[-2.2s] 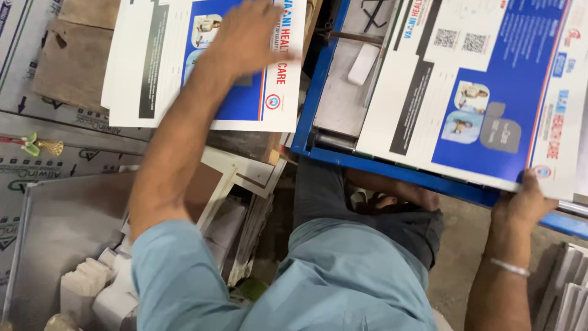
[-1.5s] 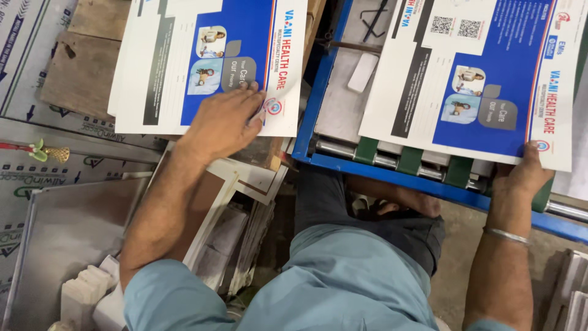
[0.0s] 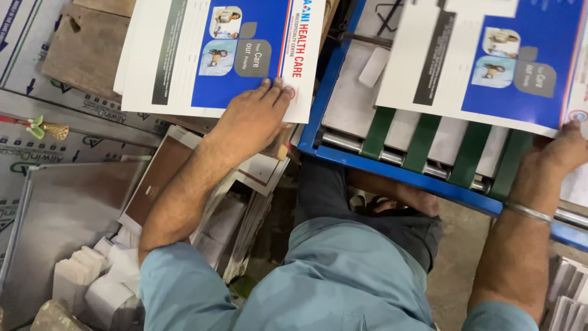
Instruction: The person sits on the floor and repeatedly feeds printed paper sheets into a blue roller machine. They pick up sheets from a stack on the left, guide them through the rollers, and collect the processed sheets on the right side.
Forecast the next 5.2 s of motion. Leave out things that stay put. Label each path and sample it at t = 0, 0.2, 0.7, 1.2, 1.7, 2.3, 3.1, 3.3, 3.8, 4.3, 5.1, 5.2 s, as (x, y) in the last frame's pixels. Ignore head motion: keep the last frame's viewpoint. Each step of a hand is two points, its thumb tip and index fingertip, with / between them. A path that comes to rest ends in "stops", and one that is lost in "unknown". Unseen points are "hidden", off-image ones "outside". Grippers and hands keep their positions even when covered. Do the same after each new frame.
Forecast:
stack of printed sheets: (221, 41) (221, 41) (221, 41) (221, 41) (221, 41) (221, 41) (221, 41) (221, 41) (221, 41) (221, 41) (229, 66) (229, 66)
printed health care sheet: (496, 32) (506, 44) (481, 92) (494, 56) (467, 49) (467, 49) hidden hidden hidden hidden hidden hidden
printed health care sheet: (225, 39) (225, 36) (229, 42) (227, 41) (212, 51) (379, 60) (495, 71) (485, 93) (488, 64) (422, 18) stops
printed health care sheet: hidden hidden hidden hidden hidden (185, 65) (230, 43) (230, 41) (228, 46) (249, 76) (469, 108) (477, 110)
left hand: (285, 127)/(287, 88) (274, 116)/(282, 89) (278, 136)/(287, 103) (275, 133)/(286, 102) (239, 91)/(240, 67) (341, 157)/(332, 115) (285, 132)/(290, 100) (284, 130)/(288, 101) (286, 132)/(289, 101) (307, 119)/(305, 87) (306, 120)/(284, 77) (303, 125)/(280, 82)
right hand: (571, 118)/(567, 102) (571, 140)/(581, 131) (522, 203)/(533, 190) (534, 158)/(546, 146) (496, 159)/(490, 152) (458, 135)/(466, 114) (542, 176)/(561, 168) (524, 199)/(540, 185) (527, 165)/(536, 159) (417, 165)/(408, 144) (552, 205)/(548, 191) (553, 219)/(551, 205)

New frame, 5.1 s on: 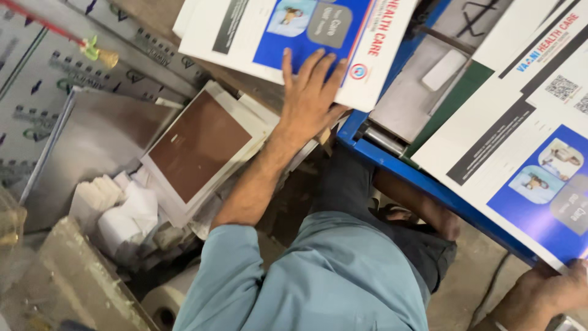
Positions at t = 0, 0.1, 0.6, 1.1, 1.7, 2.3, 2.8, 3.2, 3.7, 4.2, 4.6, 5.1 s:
stack of printed sheets: (294, 32) (293, 32) (297, 26) (293, 3) outside stops
printed health care sheet: (537, 138) (544, 143) (552, 150) (561, 127) outside outside outside outside outside hidden hidden hidden
printed health care sheet: (296, 29) (298, 29) (305, 20) outside outside (327, 9) (531, 55) outside outside outside outside outside
printed health care sheet: hidden hidden hidden hidden hidden hidden outside outside outside outside outside (437, 26)
left hand: (353, 108)/(347, 57) (348, 113)/(340, 61) (349, 113)/(344, 57) (369, 60)/outside (354, 43)/(365, 12) (388, 40)/(398, 15) (394, 78)/(391, 28) (354, 41)/(352, 25) (351, 47)/(349, 18) (347, 42)/(349, 24) (339, 43)/(348, 16) (444, 139)/(466, 103)
right hand: (583, 261)/(583, 246) (579, 275)/(580, 260) (557, 277)/(580, 266) (549, 254)/(575, 245) outside (505, 154)/(498, 143) (557, 149)/(580, 134) (580, 208)/outside (531, 252)/(540, 244) (563, 207)/(576, 204) (552, 207)/(548, 200) (479, 117)/(491, 98)

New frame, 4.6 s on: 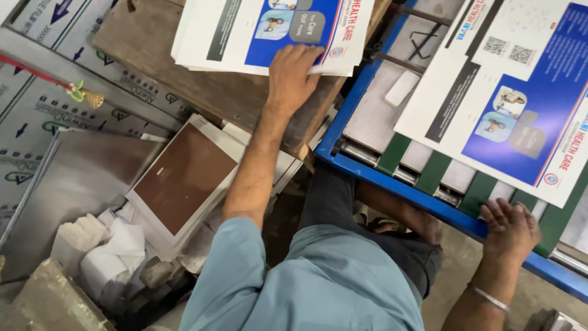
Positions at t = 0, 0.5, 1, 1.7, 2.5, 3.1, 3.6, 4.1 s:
printed health care sheet: (274, 26) (391, 51) (522, 92) (503, 127) (529, 98) (560, 54) stops
printed health care sheet: hidden (244, 18) (277, 19) (275, 20) (282, 1) (276, 4) (390, 55) (531, 96)
printed health care sheet: hidden hidden hidden hidden hidden hidden (236, 13) (279, 19)
left hand: (315, 71)/(320, 49) (415, 148)/(429, 114) (339, 65)/(336, 50) (336, 72)/(329, 46) (336, 73)/(332, 53) (318, 78)/(320, 53) (411, 176)/(422, 135) (331, 69)/(329, 47)
right hand: (521, 203)/(518, 198) (443, 127)/(451, 110) (555, 187)/(571, 177) (520, 230)/(539, 232) (535, 189)/(546, 178) (499, 184)/(496, 180) (452, 151)/(455, 134) (562, 203)/(576, 192)

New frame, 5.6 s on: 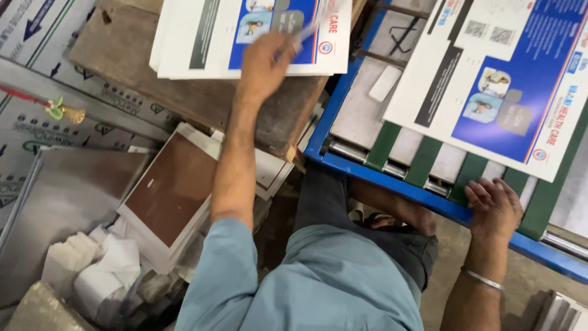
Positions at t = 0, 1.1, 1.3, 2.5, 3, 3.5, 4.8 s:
printed health care sheet: (253, 28) (505, 92) (495, 96) (523, 59) (523, 59) hidden hidden
printed health care sheet: hidden (255, 25) (256, 24) (260, 14) (347, 34) (521, 70) (528, 89)
printed health care sheet: hidden hidden hidden hidden (204, 9) (204, 9) (258, 11)
left hand: (292, 49)/(293, 38) (313, 74)/(312, 55) (315, 77)/(312, 54) (316, 73)/(312, 55) (387, 118)/(393, 103) (325, 71)/(311, 36) (316, 66)/(311, 52)
right hand: (499, 183)/(495, 177) (533, 191)/(552, 185) (521, 199)/(538, 193) (511, 186)/(509, 178) (425, 153)/(412, 135) (521, 173)/(535, 160) (516, 200)/(532, 193)

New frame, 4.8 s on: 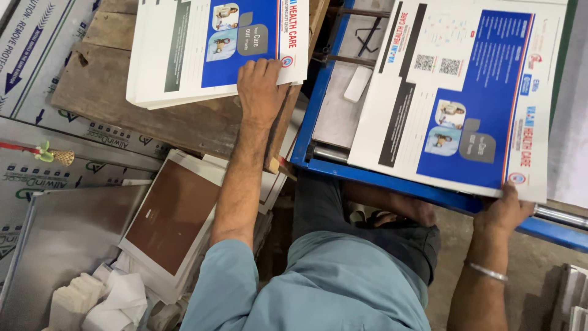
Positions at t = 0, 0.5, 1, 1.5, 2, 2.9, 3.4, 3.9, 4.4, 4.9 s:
printed health care sheet: (455, 87) (474, 47) (474, 47) (474, 47) hidden hidden hidden hidden hidden hidden
printed health care sheet: (223, 33) (219, 33) (289, 47) (418, 62) (464, 91) (458, 72) (454, 51) (454, 51) (454, 51) hidden
printed health care sheet: hidden hidden (164, 43) (164, 43) (218, 43) (219, 38) (220, 56) (325, 64) (473, 76) (459, 107)
printed health care sheet: hidden hidden hidden hidden hidden hidden hidden (175, 63) (217, 52) (222, 54)
left hand: (289, 77)/(281, 64) (289, 82)/(280, 63) (335, 108)/(340, 88) (301, 85)/(286, 53) (286, 84)/(280, 60) (295, 77)/(271, 52) (280, 75)/(275, 53) (376, 160)/(379, 113) (285, 77)/(281, 56) (292, 85)/(279, 63)
right hand: (509, 182)/(524, 173) (486, 175)/(480, 168) (406, 146)/(396, 133) (496, 148)/(509, 131) (517, 194)/(534, 185) (510, 163)/(517, 153) (484, 171)/(475, 164) (421, 119)/(424, 100) (544, 171)/(551, 159) (516, 215)/(526, 202)

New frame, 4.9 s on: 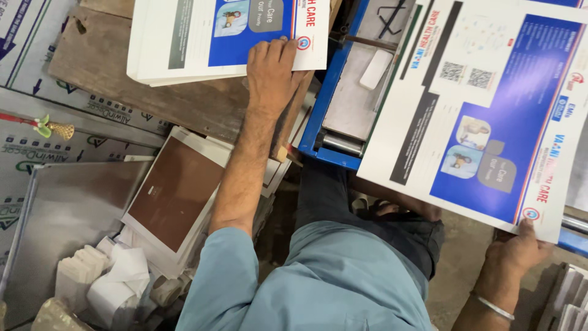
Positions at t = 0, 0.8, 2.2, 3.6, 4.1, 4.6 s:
printed health care sheet: (482, 101) (486, 63) outside hidden hidden hidden
printed health care sheet: (233, 28) (237, 10) (476, 32) (500, 48) (539, 13) (539, 13)
printed health care sheet: hidden hidden outside outside outside (350, 16)
left hand: (307, 67)/(295, 42) (296, 66)/(296, 55) (347, 111)/(342, 74) (307, 64)/(298, 45) (287, 72)/(296, 48) (390, 163)/(396, 121)
right hand: (527, 217)/(539, 204) (526, 169)/(524, 160) (499, 142)/(514, 131) (509, 147)/(514, 139) (487, 160)/(480, 153) (408, 134)/(410, 118)

